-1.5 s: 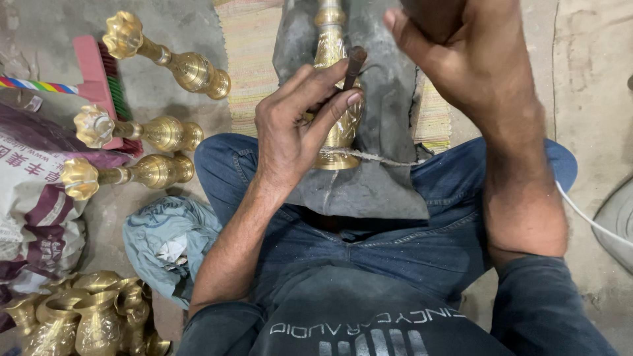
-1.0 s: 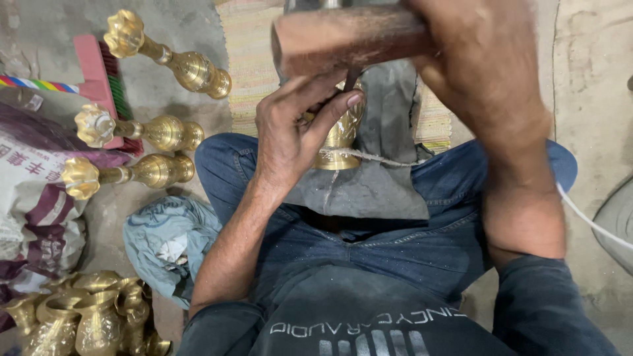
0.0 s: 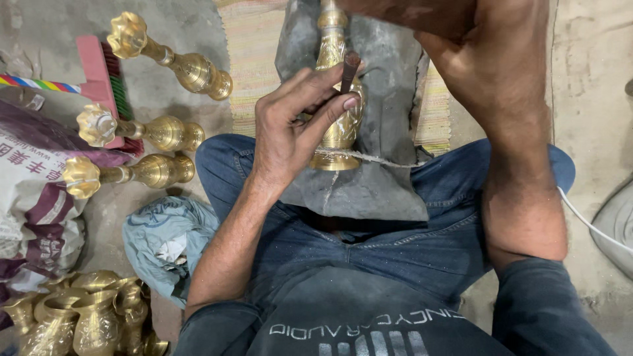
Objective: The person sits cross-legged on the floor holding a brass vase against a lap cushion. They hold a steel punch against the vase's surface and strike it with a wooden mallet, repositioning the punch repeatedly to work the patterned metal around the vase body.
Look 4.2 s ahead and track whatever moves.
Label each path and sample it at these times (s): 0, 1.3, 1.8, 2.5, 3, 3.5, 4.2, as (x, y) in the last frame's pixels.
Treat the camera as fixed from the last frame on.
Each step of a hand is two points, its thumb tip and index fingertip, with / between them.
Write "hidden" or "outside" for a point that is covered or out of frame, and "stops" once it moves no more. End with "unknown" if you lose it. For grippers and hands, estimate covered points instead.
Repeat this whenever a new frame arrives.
steel punch: (348, 76) (344, 78) (347, 76) (346, 83) (345, 85) (287, 62) (295, 114)
wooden mallet: (425, 10) (447, 17) (401, 23) (394, 30) (383, 44) outside (333, 50)
left hand: (351, 104)/(342, 68) (350, 103)/(343, 67) (349, 105)/(340, 72) (350, 109)/(346, 78) (343, 114)/(342, 83) (304, 70)/(291, 37) (311, 122)/(296, 97)
right hand: (418, 32)/(434, 4) (408, 37)/(418, 20) (420, 41)/(439, 17) (415, 40)/(436, 9) (407, 48)/(418, 7) (410, 29)/outside (341, 110)/(365, 35)

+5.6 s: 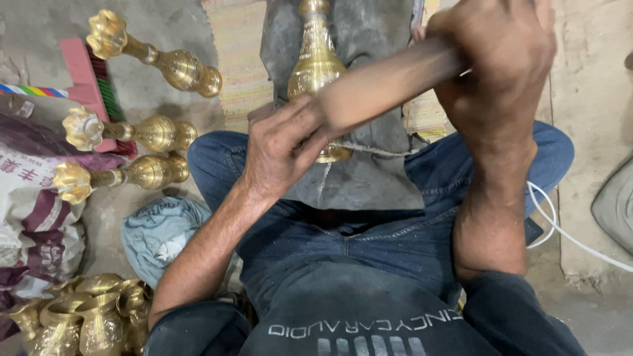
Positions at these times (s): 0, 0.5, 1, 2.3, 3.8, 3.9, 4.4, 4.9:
wooden mallet: (410, 74) (408, 50) (396, 62) (394, 65) (435, 32) (391, 76) (473, 30) (419, 53)
left hand: (340, 131)/(338, 102) (345, 126)/(340, 93) (347, 127)/(344, 97) (346, 128)/(344, 90) (347, 130)/(348, 94) (347, 131)/(347, 98) (342, 122)/(342, 85) (344, 127)/(346, 93)
right hand: (433, 50)/(439, 37) (415, 57)/(422, 32) (425, 59)/(431, 44) (430, 58)/(437, 43) (425, 57)/(430, 36) (419, 58)/(425, 44) (424, 54)/(450, 30) (445, 70)/(442, 50)

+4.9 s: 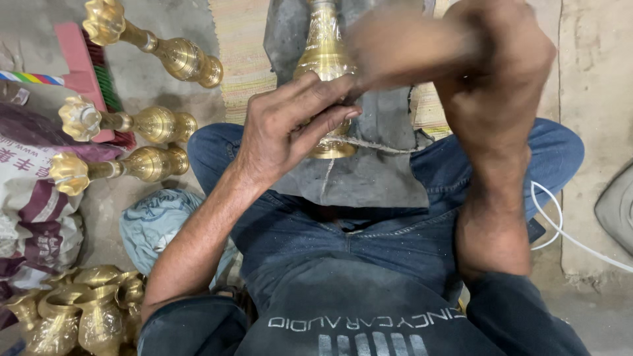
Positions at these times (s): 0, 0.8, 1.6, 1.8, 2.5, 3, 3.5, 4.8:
steel punch: (353, 94) (359, 88) (360, 89) (360, 89) (264, 78) (345, 94) hidden (337, 101)
wooden mallet: (430, 46) (428, 37) (503, 26) (494, 29) (329, 26) outside (383, 51) (414, 31)
left hand: (350, 122)/(353, 87) (352, 117)/(352, 79) (354, 116)/(356, 78) (352, 116)/(355, 76) (280, 83)/(264, 54) (353, 114)/(342, 81) (338, 120)/(329, 101) (342, 120)/(333, 97)
right hand: (455, 65)/(455, 44) (439, 41)/(456, 36) (447, 41)/(460, 30) (443, 44)/(461, 37) (327, 100)/(353, 6) (386, 11)/outside (429, 47)/(423, 23) (397, 38)/(421, 22)

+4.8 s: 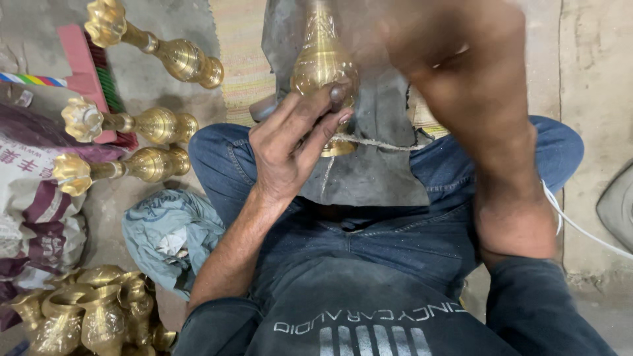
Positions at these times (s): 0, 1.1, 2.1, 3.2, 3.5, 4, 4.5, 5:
wooden mallet: (410, 30) (377, 71) (384, 56) (378, 56) (401, 24) (372, 47) (386, 60) (392, 55)
left hand: (341, 119)/(331, 96) (341, 125)/(341, 106) (340, 121)/(334, 99) (345, 116)/(339, 94) (344, 119)/(337, 97) (344, 117)/(340, 88) (346, 116)/(342, 93) (348, 119)/(346, 92)
right hand: (394, 37)/(417, 21) (424, 56)/(417, 34) (435, 47)/(426, 30) (413, 31)/(413, 21) (423, 46)/(416, 33) (390, 36)/outside (409, 52)/(415, 34) (409, 42)/(418, 17)

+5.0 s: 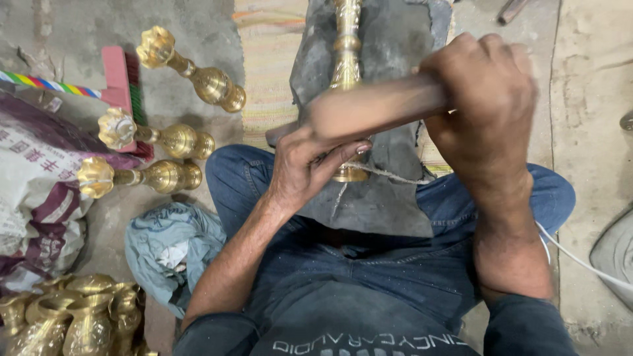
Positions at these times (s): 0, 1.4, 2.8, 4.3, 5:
wooden mallet: (405, 99) (429, 77) (420, 77) (413, 86) (403, 77)
left hand: (359, 151)/(360, 127) (357, 137)/(348, 113) (361, 135)/(354, 112) stops
right hand: (421, 89)/(431, 70) (452, 88)/(460, 67) (441, 89)/(453, 69) (441, 94)/(450, 69) (422, 92)/(432, 69)

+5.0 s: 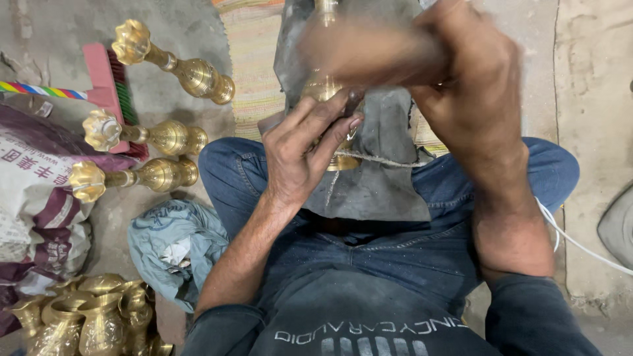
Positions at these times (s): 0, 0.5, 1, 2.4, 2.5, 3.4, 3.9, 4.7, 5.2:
steel punch: (351, 104) (353, 104) hidden (361, 111) (361, 110) (356, 95) (351, 93) (362, 88) (373, 84)
wooden mallet: (391, 54) (384, 49) (390, 71) (396, 38) (391, 80) (391, 28) (473, 20) (402, 46) (473, 14)
left hand: (353, 124)/(341, 101) (354, 126)/(345, 99) (355, 126)/(351, 100) (355, 135)/(354, 107) (356, 134)/(355, 111) (353, 120)/(348, 94) (351, 116)/(348, 82) (360, 114)/(357, 83) (368, 116)/(370, 78)
right hand: (413, 69)/(421, 43) (400, 63)/(415, 15) (413, 66)/(415, 45) (394, 59)/(414, 46) (405, 63)/(414, 45) (406, 41)/(426, 22) (426, 39)/(437, 33) (421, 44)/(432, 26) (429, 46)/(451, 30)

